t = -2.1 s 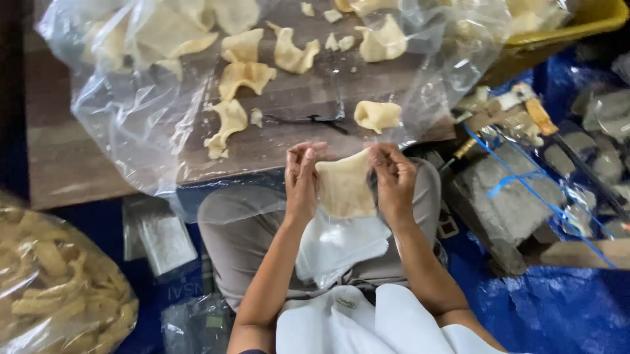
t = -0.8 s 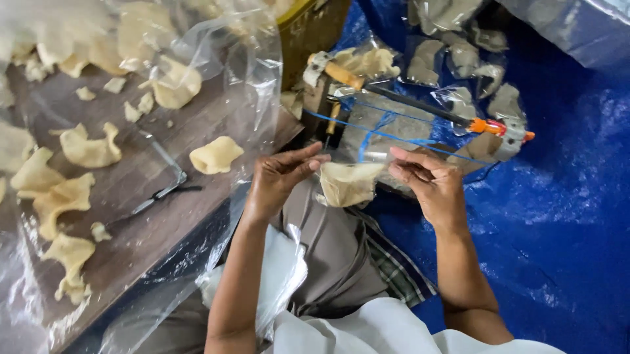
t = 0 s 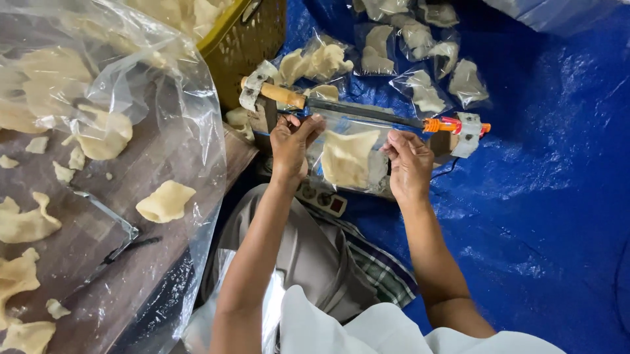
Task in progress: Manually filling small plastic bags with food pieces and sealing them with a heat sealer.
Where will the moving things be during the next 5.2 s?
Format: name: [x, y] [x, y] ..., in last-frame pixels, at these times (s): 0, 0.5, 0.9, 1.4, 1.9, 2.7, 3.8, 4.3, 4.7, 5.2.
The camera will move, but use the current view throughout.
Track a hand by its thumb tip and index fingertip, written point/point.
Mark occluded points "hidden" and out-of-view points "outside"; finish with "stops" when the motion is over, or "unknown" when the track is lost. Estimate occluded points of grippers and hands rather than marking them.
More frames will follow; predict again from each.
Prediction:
small clear bag with cracker: [349, 153] [349, 148] [348, 150] [329, 205] [257, 270] [186, 173] hidden hidden hidden hidden
small clear plastic bag: hidden hidden hidden hidden hidden hidden hidden [229, 293] [229, 284] [210, 287]
left hand: [318, 116]/[296, 123] [318, 108]/[297, 119] [314, 110]/[294, 120] [324, 201]/[312, 181] [214, 266]/[216, 265] [168, 264]/[146, 240] [142, 325]/[142, 308] [164, 313]/[166, 298] [227, 269]/[192, 249] [207, 284]/[218, 287]
right hand: [390, 133]/[393, 136] [397, 127]/[399, 129] [395, 129]/[396, 131] [350, 190]/[355, 188] [281, 225]/[282, 226] [205, 183]/[221, 183] [240, 262]/[230, 239] [234, 253]/[239, 247] [226, 274]/[222, 277] [212, 272]/[217, 267]

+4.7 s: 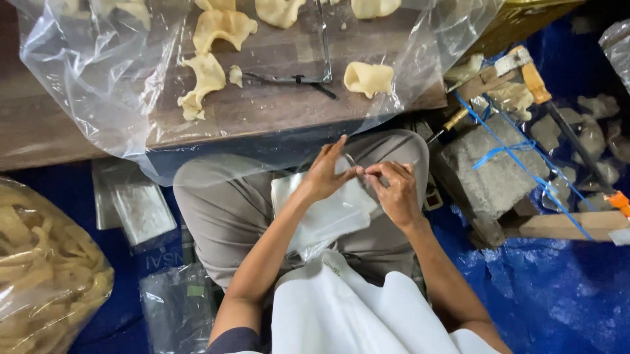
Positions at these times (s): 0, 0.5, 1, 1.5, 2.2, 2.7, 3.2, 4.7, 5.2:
small clear plastic bag: [352, 185] [360, 172] [337, 149] [320, 153] [302, 142] [252, 149] [278, 133] [271, 149] [297, 149]
metal tongs with black grips: [313, 75] [313, 75] [313, 75] [313, 75] [313, 75] [308, 48] [430, 32] [424, 62] [401, 102]
broad pale cracker: [375, 7] [375, 7] [375, 7] [375, 7] [375, 7] [375, 7] [375, 7] [342, 102] [342, 156]
left hand: [360, 174]/[344, 137] [369, 167]/[362, 178] [328, 155]/[317, 169] [316, 162]/[300, 176] [292, 152]/[288, 155] [241, 149]/[246, 140] [254, 144]/[253, 130] [254, 114]/[243, 144] [278, 126]/[285, 138]
right hand: [364, 176]/[365, 174] [374, 163]/[378, 164] [356, 139]/[360, 141] [333, 139]/[334, 140] [318, 122]/[322, 123] [293, 64]/[311, 54] [443, 47]/[440, 21] [457, 59]/[433, 44] [428, 95]/[407, 86]

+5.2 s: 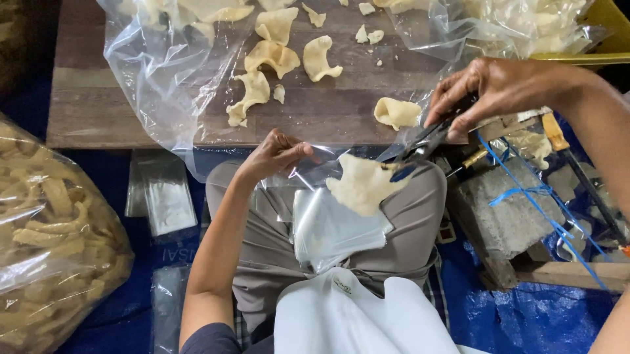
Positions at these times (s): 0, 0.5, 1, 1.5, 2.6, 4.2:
small clear plastic bag: [323, 172] [323, 170] [354, 189] [343, 207] [316, 174] [308, 170]
metal tongs with black grips: [425, 143] [419, 144] [407, 155] [375, 164] [442, 106] hidden
broad pale cracker: [364, 184] [369, 179] [363, 190] [343, 212] [314, 174] [310, 169]
curled yellowish cracker: [398, 112] [398, 112] [398, 112] [398, 112] [403, 106] [339, 124]
large clear bag of crackers: [226, 34] [226, 34] [226, 34] [226, 34] [226, 34] outside
left hand: [310, 149]/[313, 161] [313, 156]/[306, 161] [332, 173]/[329, 171] [343, 214]/[342, 199] [292, 146]/[301, 146] [301, 180]/[314, 154]
right hand: [451, 140]/[432, 129] [449, 139]/[430, 131] [436, 147]/[421, 139] [399, 160]/[385, 150] [460, 119]/[461, 94] outside

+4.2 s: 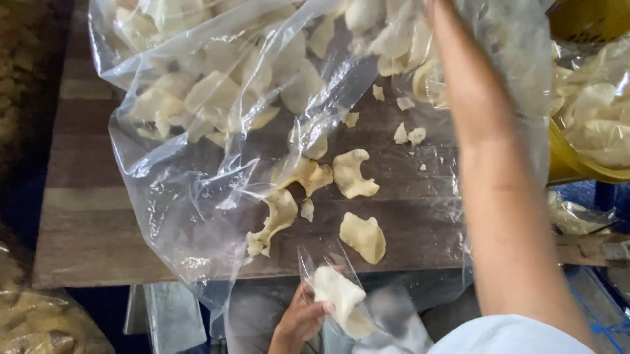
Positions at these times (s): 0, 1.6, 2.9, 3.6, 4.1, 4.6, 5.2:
small clear plastic bag: [337, 293] [334, 298] [349, 288] [350, 256] [393, 293] [381, 310] [384, 289]
metal tongs with black grips: hidden hidden [431, 99] [421, 94] [444, 230] [443, 226] [406, 223]
broad pale cracker: [341, 298] [339, 301] [349, 291] [350, 256] [390, 293] [381, 311] [384, 292]
small pale cracker: hidden hidden [376, 69] [390, 92] [412, 284] hidden hidden
large clear bag of crackers: [276, 88] [291, 90] [277, 105] stops
left hand: [331, 310]/[341, 271] [325, 311]/[339, 274] [350, 303]/[343, 270] [356, 269]/[336, 232] [395, 321]/[382, 266] [353, 319]/[360, 270] [356, 287]/[347, 254]
right hand: [350, 9]/[362, 14] [372, 2]/outside [426, 112]/[439, 103] [446, 113]/[444, 102] [505, 278]/[482, 253] [466, 263]/[469, 231] [428, 258]/[428, 229]

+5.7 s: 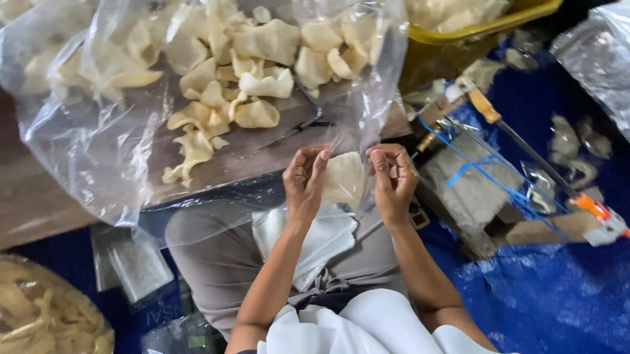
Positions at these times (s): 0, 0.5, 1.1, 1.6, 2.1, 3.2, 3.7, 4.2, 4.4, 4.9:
small clear plastic bag: [345, 177] [423, 191] [503, 180] [508, 174] [513, 175] [519, 205] [485, 208] [445, 184] [433, 167] hidden
broad pale cracker: [344, 179] [421, 194] [499, 181] [503, 174] [508, 175] [516, 209] [481, 209] [444, 187] [433, 167] hidden
left hand: [325, 155]/[327, 155] [403, 150]/[402, 145] [499, 155]/[495, 152] [510, 133]/[487, 133] [516, 136]/[493, 135] [540, 190]/[543, 162] [463, 178]/[463, 179] [448, 175]/[443, 161] [417, 157]/[395, 123] [330, 166]/[328, 149]
right hand: [378, 150]/[370, 159] [480, 178]/[482, 179] [535, 197]/[540, 196] [556, 184]/[556, 187] [561, 185]/[561, 188] [552, 204]/[550, 208] [523, 200]/[522, 208] [463, 204]/[473, 170] [437, 173]/[446, 172] [446, 41]/[442, 43]

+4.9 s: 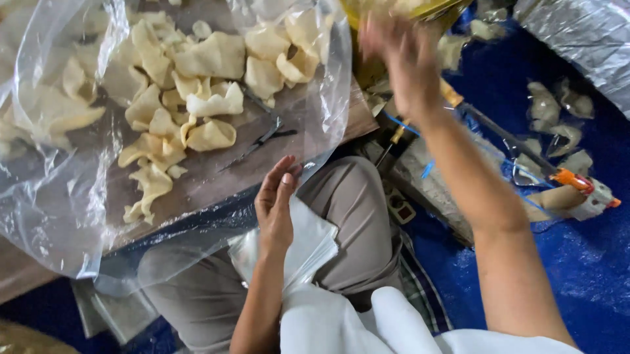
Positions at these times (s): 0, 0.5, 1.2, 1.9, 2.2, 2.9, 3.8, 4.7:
small clear plastic bag: hidden hidden [312, 227] [320, 212] [324, 216] [334, 209] [290, 211] [251, 207]
metal tongs with black grips: [266, 128] [266, 128] [266, 128] [266, 128] [266, 128] [266, 128] [266, 128] [280, 125]
left hand: [289, 177]/[286, 159] [248, 197]/[258, 185] [293, 196]/[294, 188] [301, 191]/[301, 182] [327, 199]/[318, 174] [342, 196]/[333, 174] [289, 209]/[291, 214] [245, 222]/[244, 217]
right hand: [376, 37]/[375, 39] [309, 205]/[317, 182] [329, 198]/[328, 198] [328, 198]/[335, 193] [334, 200]/[341, 200] [337, 194]/[347, 194] [284, 201]/[294, 197] [265, 146]/[261, 117]

